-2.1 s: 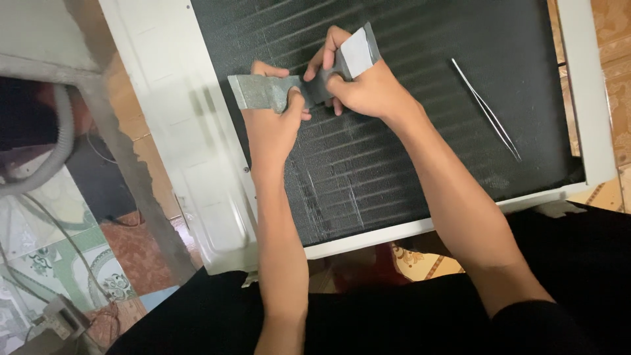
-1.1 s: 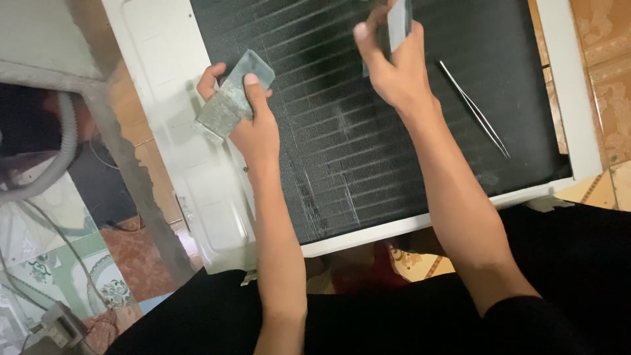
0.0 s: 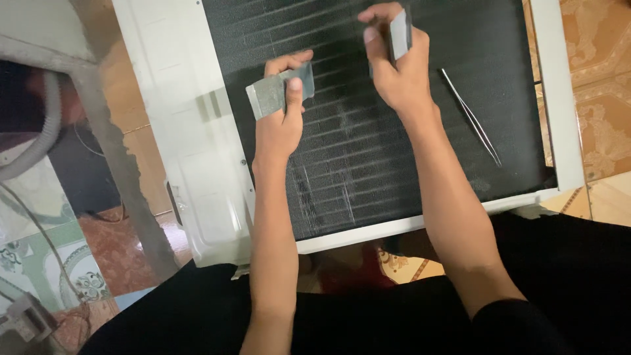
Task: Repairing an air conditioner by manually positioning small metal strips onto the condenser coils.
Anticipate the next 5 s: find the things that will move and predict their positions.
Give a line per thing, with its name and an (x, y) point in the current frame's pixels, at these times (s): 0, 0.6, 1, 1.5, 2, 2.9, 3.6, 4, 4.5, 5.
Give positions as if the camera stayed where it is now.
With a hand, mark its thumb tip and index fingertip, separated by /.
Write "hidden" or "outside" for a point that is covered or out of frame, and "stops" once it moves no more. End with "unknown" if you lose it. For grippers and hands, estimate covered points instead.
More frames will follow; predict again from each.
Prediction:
speckled galvanized metal strip: (279, 91) (284, 93) (277, 92) (270, 94) (272, 94) (299, 113) (305, 256) (305, 245) stops
grey metal strip with white end: (393, 41) (414, 40) (411, 36) (410, 35) (406, 39) (396, 60) (423, 227) (421, 230) (410, 227) (400, 223)
left hand: (295, 76)/(302, 66) (317, 84)/(284, 80) (301, 73)/(275, 81) (294, 74)/(267, 82) (296, 77)/(270, 80) (344, 123)/(306, 98) (344, 244)/(312, 236) (339, 233)/(319, 225) stops
right hand: (371, 36)/(362, 19) (394, 25)/outside (394, 30)/outside (394, 25)/outside (388, 29)/outside (354, 76)/(357, 56) (387, 217)/(392, 207) (382, 220)/(395, 212) (375, 219)/(382, 209) (384, 217)/(383, 206)

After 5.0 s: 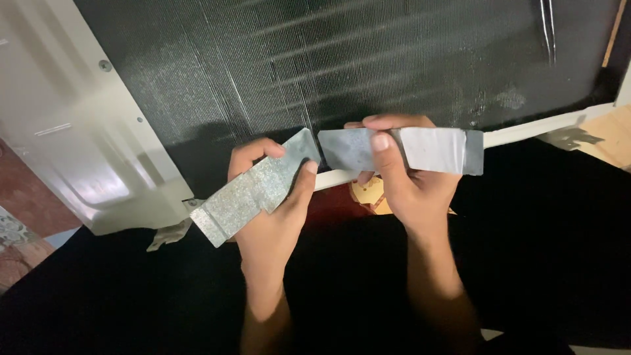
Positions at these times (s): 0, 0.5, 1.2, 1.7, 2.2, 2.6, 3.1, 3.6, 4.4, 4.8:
speckled galvanized metal strip: (258, 187) (259, 186) (257, 186) (259, 187) (259, 187) (259, 186) (259, 192) (263, 196) (268, 201) (259, 208)
grey metal strip with white end: (400, 150) (397, 148) (391, 148) (395, 146) (393, 150) (393, 150) (391, 152) (390, 152) (383, 161) (390, 163)
right hand: (376, 141)/(375, 124) (368, 142)/(373, 124) (364, 143)/(368, 125) (369, 137)/(369, 125) (370, 139)/(370, 129) (370, 139)/(369, 128) (369, 141)/(369, 129) (370, 144)/(368, 132) (354, 150)/(353, 134) (363, 152)/(356, 137)

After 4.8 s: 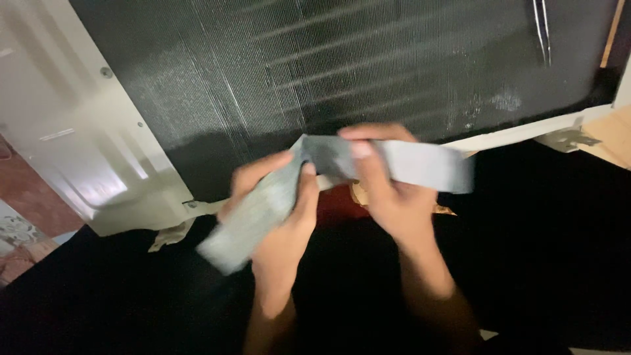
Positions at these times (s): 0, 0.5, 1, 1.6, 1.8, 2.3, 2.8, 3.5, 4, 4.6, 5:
speckled galvanized metal strip: (256, 208) (249, 193) (254, 180) (253, 174) (253, 176) (214, 202) (176, 234) (176, 219) (204, 203) (210, 199) (225, 191)
grey metal strip with white end: (387, 162) (427, 154) (393, 152) (387, 151) (386, 152) (405, 160) (371, 181) (376, 165) (377, 173) (353, 162) (357, 163)
left hand: (311, 172)/(284, 158) (294, 167)/(270, 155) (301, 157)/(287, 141) (302, 158)/(290, 136) (301, 156)/(289, 136) (262, 158)/(220, 149) (222, 177)/(173, 180) (185, 195)/(184, 167) (223, 176)/(210, 154) (221, 174)/(217, 150) (231, 171)/(235, 150)
right hand: (360, 151)/(353, 136) (394, 136)/(404, 122) (362, 135)/(366, 120) (358, 134)/(362, 118) (359, 135)/(362, 118) (385, 140)/(395, 121) (322, 195)/(382, 144) (343, 159)/(362, 131) (347, 159)/(376, 121) (320, 155)/(332, 121) (333, 153)/(339, 120)

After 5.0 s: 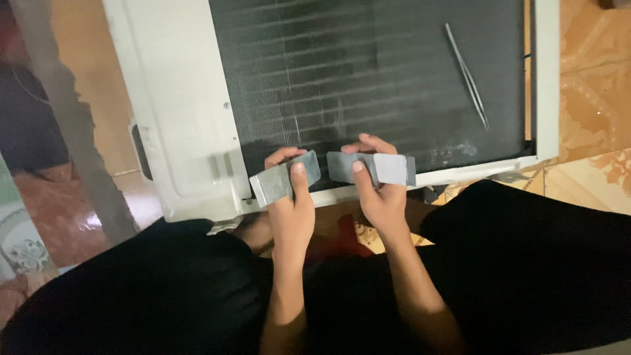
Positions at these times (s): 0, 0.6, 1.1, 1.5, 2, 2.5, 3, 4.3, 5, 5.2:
speckled galvanized metal strip: (285, 177) (290, 181) (293, 181) (295, 180) (294, 176) (295, 176) (304, 176) (317, 160) (269, 156) (265, 155)
grey metal strip with white end: (371, 169) (370, 166) (371, 163) (374, 164) (374, 160) (392, 156) (410, 156) (432, 155) (364, 147) (352, 141)
left hand: (294, 163)/(296, 153) (298, 165)/(311, 157) (300, 164)/(314, 154) (301, 162)/(315, 153) (300, 160)/(314, 148) (304, 160)/(315, 150) (312, 161)/(323, 151) (329, 143)/(331, 135) (278, 142)/(283, 132) (277, 141)/(282, 135)
right hand: (356, 161)/(361, 141) (352, 160)/(367, 130) (352, 158)/(359, 136) (358, 157)/(358, 141) (357, 155)/(358, 141) (376, 153)/(374, 141) (396, 148)/(390, 134) (406, 149)/(407, 142) (358, 144)/(359, 131) (345, 136)/(346, 128)

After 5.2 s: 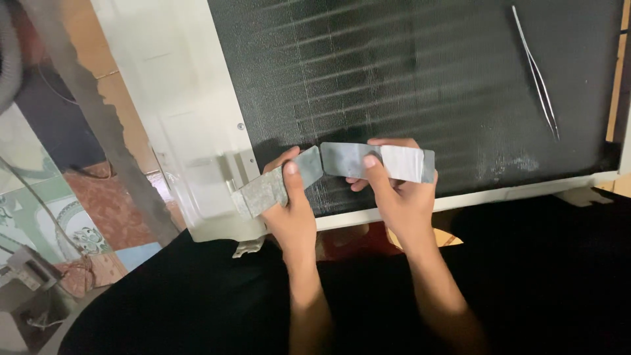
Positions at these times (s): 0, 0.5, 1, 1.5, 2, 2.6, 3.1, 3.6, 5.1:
speckled galvanized metal strip: (279, 182) (278, 179) (280, 176) (284, 161) (289, 157) (295, 161) (298, 163) (306, 194) (345, 197)
grey metal strip with white end: (378, 163) (377, 156) (374, 153) (384, 130) (375, 145) (374, 150) (377, 150) (473, 342) (463, 176)
left hand: (291, 166)/(297, 156) (288, 161)/(296, 153) (295, 159)/(301, 148) (295, 141)/(306, 178) (295, 149)/(299, 146) (293, 155)/(303, 144) (299, 157)/(303, 138) (313, 188)/(308, 161) (376, 190)/(351, 188)
right hand: (369, 158)/(371, 145) (369, 149)/(365, 138) (363, 152)/(363, 137) (373, 131)/(374, 110) (363, 152)/(352, 138) (355, 158)/(345, 140) (366, 169)/(348, 147) outside/(421, 343) (431, 162)/(438, 155)

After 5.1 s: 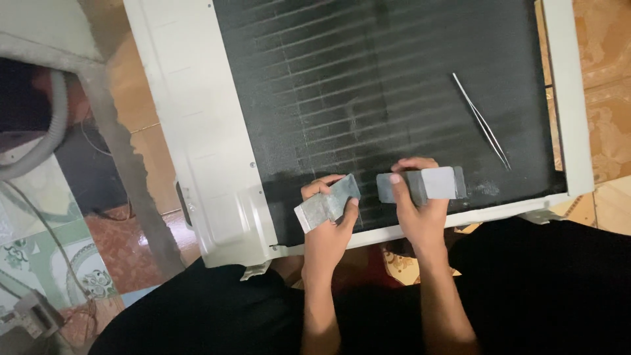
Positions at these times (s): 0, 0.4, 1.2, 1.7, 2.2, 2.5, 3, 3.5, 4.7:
speckled galvanized metal strip: (327, 203) (335, 208) (342, 206) (341, 204) (345, 206) (345, 205) (346, 204) (348, 214) (356, 220)
grey metal strip with white end: (420, 184) (419, 184) (418, 185) (419, 183) (413, 184) (413, 185) (408, 190) (404, 202) (408, 208)
left hand: (353, 198)/(332, 196) (363, 202)/(341, 199) (367, 200)/(344, 195) (367, 200)/(345, 193) (383, 204)/(359, 182) (384, 210)/(348, 177) (380, 216)/(356, 183) (382, 226)/(359, 193) (388, 225)/(380, 205)
right hand: (394, 174)/(400, 168) (389, 180)/(394, 171) (410, 177)/(396, 168) (411, 174)/(395, 166) (397, 178)/(389, 175) (397, 183)/(390, 177) (388, 193)/(382, 182) (390, 206)/(386, 192) (395, 214)/(387, 200)

